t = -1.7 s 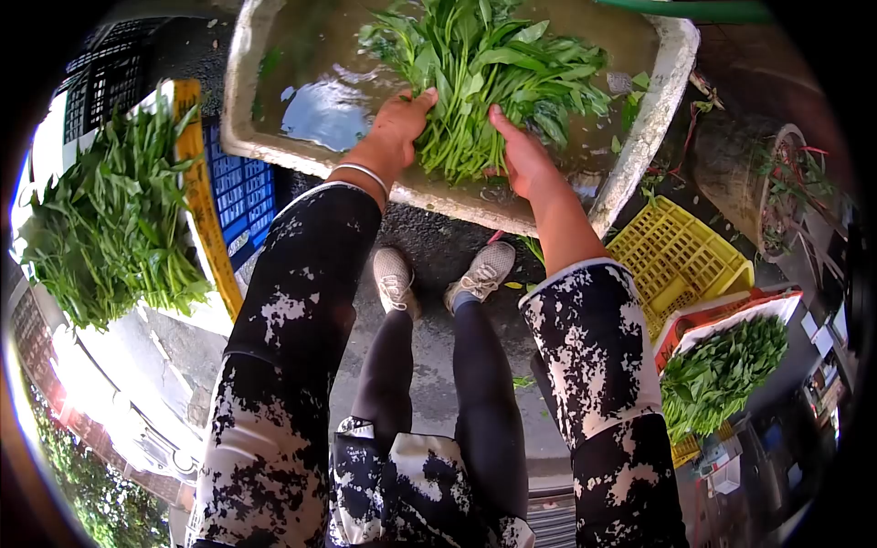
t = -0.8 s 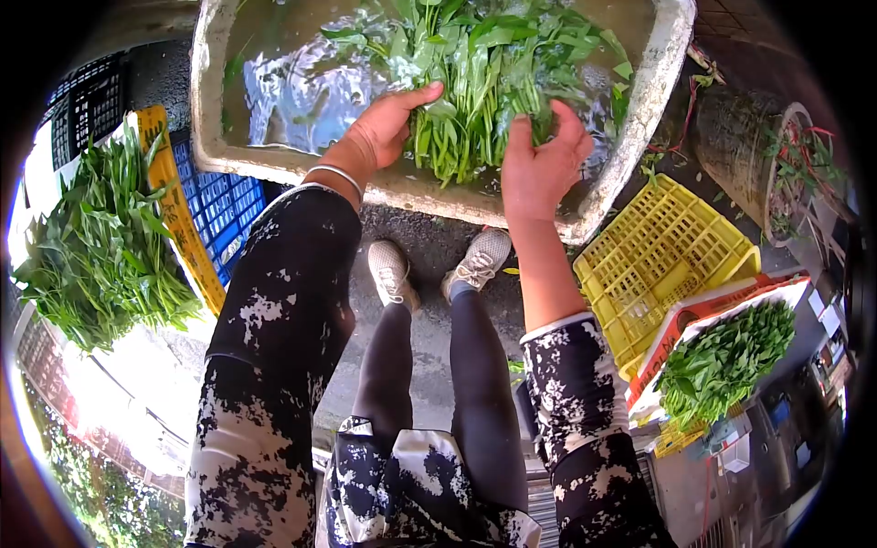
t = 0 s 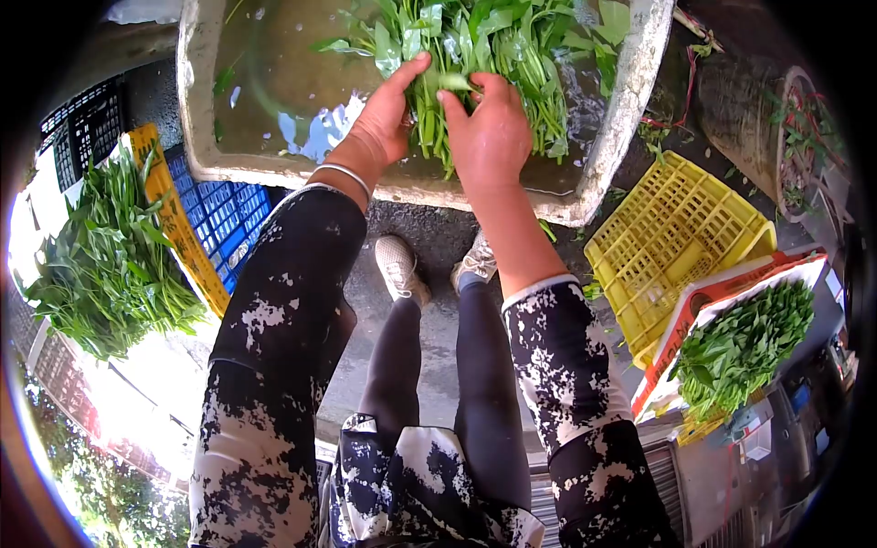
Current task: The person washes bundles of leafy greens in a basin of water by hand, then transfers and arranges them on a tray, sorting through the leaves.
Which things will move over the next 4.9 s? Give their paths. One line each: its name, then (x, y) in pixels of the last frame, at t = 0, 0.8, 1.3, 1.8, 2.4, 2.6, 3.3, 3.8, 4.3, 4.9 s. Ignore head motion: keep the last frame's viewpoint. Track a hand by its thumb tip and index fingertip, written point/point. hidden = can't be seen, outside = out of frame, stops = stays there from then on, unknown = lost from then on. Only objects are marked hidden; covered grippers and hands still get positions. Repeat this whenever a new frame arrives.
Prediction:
bunch of leafy greens: (473, 68) (507, 72) (496, 76) (474, 58) (59, 308) (123, 276) hidden hidden hidden hidden
left hand: (427, 56)/(436, 72) (515, 105)/(473, 115) (485, 91)/(413, 87) (488, 83)/(446, 78) (87, 379)/(78, 319) (130, 319)/(133, 298) (277, 384)/(250, 352) (652, 435)/(640, 424) (701, 381)/(686, 364) (689, 391)/(677, 373)
right hand: (455, 95)/(471, 88) (482, 145)/(487, 148) (571, 145)/(643, 127) (481, 74)/(473, 77) (87, 339)/(91, 304) (145, 318)/(160, 270) (312, 376)/(324, 346) (693, 429)/(687, 424) (693, 403)/(684, 401) (685, 409)/(689, 405)

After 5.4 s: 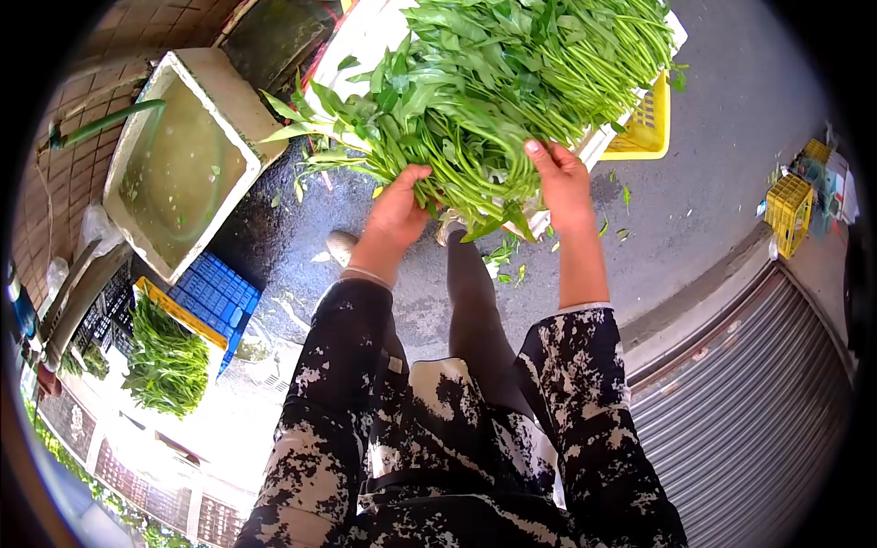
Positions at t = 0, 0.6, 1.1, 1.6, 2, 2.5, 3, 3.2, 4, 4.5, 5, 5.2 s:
bunch of leafy greens: (432, 153) (460, 133) (453, 120) (463, 126) (456, 127) (477, 120) (471, 117) (461, 128) (443, 130) (438, 128) stops
left hand: (426, 161)/(438, 164) (478, 148)/(449, 138) (473, 142)/(432, 141) (495, 141)/(411, 147) (471, 145)/(402, 141) (509, 143)/(398, 153) (503, 144)/(406, 140) (472, 152)/(403, 141) (456, 156)/(419, 147) (452, 158)/(420, 141) stops
right hand: (529, 144)/(525, 145) (560, 130)/(568, 122) (499, 185)/(504, 169) (507, 160)/(525, 142) (504, 127)/(514, 111) (530, 184)/(537, 177) (544, 250)/(550, 242) (574, 230)/(589, 213) (519, 129)/(522, 123) (516, 121)/(522, 116) (491, 129)/(500, 124) (485, 136)/(496, 126)

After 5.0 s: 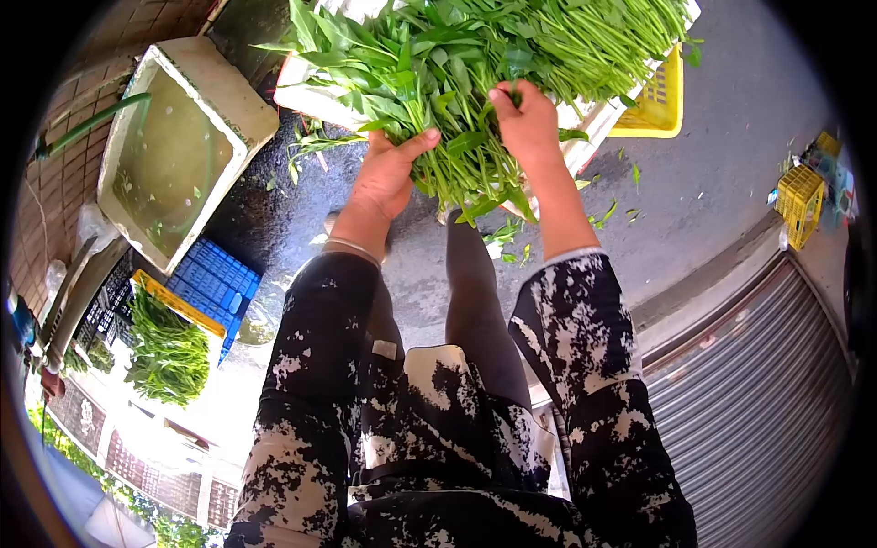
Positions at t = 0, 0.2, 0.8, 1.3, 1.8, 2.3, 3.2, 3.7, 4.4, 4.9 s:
bunch of leafy greens: (422, 103) (418, 103) (417, 100) (428, 87) (438, 75) (430, 76) (420, 76) (393, 94) (236, 157) (148, 236)
left hand: (440, 135)/(408, 114) (441, 134)/(411, 113) (443, 133)/(409, 114) (486, 110)/(411, 125) (471, 116)/(388, 114) (466, 116)/(387, 114) (449, 108)/(430, 117) (386, 132)/(412, 137) (269, 220)/(305, 184) (146, 253)/(160, 240)
right hand: (486, 99)/(497, 95) (478, 107)/(491, 96) (462, 123)/(473, 107) (496, 140)/(500, 142) (508, 168)/(511, 171) (553, 238)/(558, 238) (449, 109)/(507, 110) (401, 153)/(444, 113) (262, 236)/(280, 172) (156, 228)/(174, 226)

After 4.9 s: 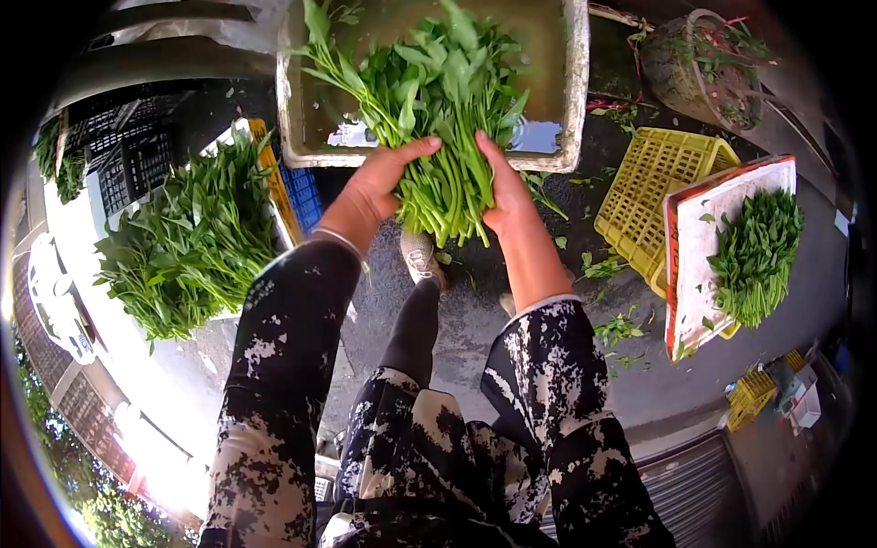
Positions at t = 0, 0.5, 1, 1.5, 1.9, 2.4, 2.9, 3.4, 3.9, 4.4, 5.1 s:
bunch of leafy greens: (432, 116) (432, 99) (444, 101) (439, 106) (445, 104) (444, 102) (445, 102) (443, 87) (285, 141) (204, 234) (213, 218)
left hand: (436, 137)/(446, 143) (432, 95)/(435, 105) (437, 103)/(409, 103) (400, 97)/(407, 99) (375, 96)/(329, 104) (445, 87)/(405, 101) (447, 100)/(437, 94) (441, 88)/(444, 104) (240, 226)/(245, 180) (191, 291)/(188, 268) (221, 253)/(169, 244)
right hand: (479, 132)/(458, 145) (465, 94)/(464, 109) (466, 82)/(508, 96) (477, 89)/(493, 103) (499, 88)/(505, 99) (455, 77)/(470, 96) (440, 90)/(455, 98) (439, 73)/(438, 94) (286, 185)/(307, 176) (197, 297)/(223, 265) (234, 292)/(230, 236)

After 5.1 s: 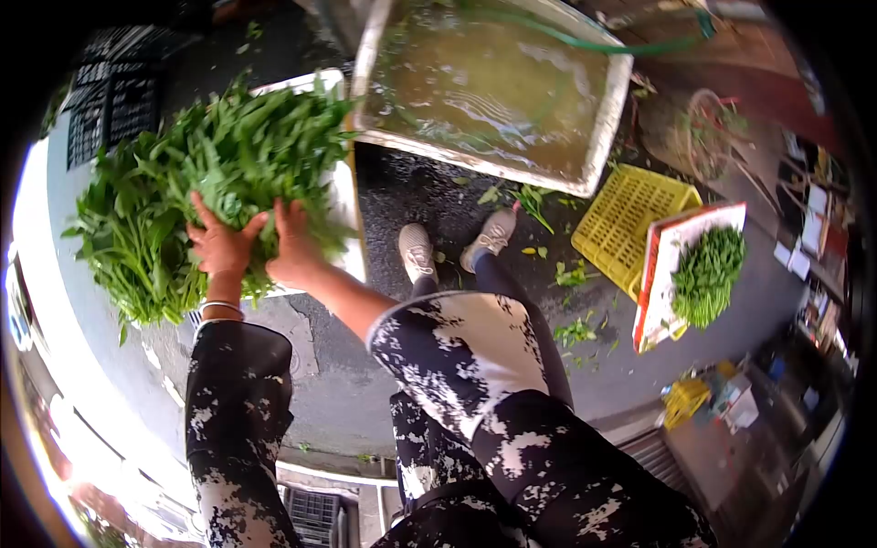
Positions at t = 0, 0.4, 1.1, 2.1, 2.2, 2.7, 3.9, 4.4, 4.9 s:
bunch of leafy greens: (260, 171) (281, 181) hidden hidden hidden hidden hidden hidden hidden
bunch of leafy greens: hidden hidden hidden (699, 291) (699, 291) (699, 288) (666, 271) stops
loose leafy green sprig: (532, 203) (532, 203) (533, 206) (667, 269) (674, 282) hidden hidden hidden hidden
left hand: (263, 217)/(190, 194) (252, 228)/(176, 226) (472, 286)/(446, 266) (669, 305)/(670, 303) (677, 305)/(678, 302) (698, 305)/(685, 304) (668, 295)/(654, 291) (671, 294)/(664, 293) (676, 297)/(657, 288)
right hand: (278, 265)/(283, 197) (451, 255)/(448, 234) (540, 240)/(546, 232) (696, 337)/(693, 335) (710, 322)/(700, 326) (686, 320)/(687, 325) (673, 330)/(678, 319) (677, 304)/(673, 300) (691, 307)/(696, 302)

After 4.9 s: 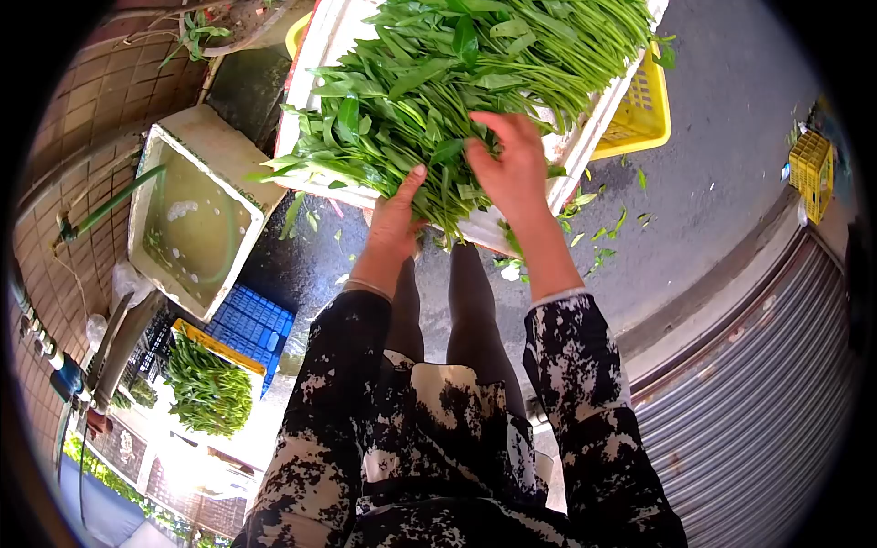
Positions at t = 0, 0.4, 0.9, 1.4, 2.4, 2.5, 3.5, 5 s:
bunch of leafy greens: (384, 158) (408, 148) (418, 136) (405, 155) (370, 156) (352, 161) (214, 225) (211, 228)
left hand: (422, 169)/(414, 174) (438, 128)/(360, 149) (443, 115)/(359, 146) (401, 150)/(387, 148) (383, 205)/(374, 170) (369, 219)/(358, 176) (212, 234)/(209, 237) (198, 244)/(216, 249)
right hand: (480, 141)/(477, 119) (503, 165)/(508, 158) (567, 221)/(566, 214) (516, 116)/(527, 100) (398, 185)/(423, 150) (382, 193)/(413, 150) (202, 235)/(228, 213) (201, 245)/(226, 225)

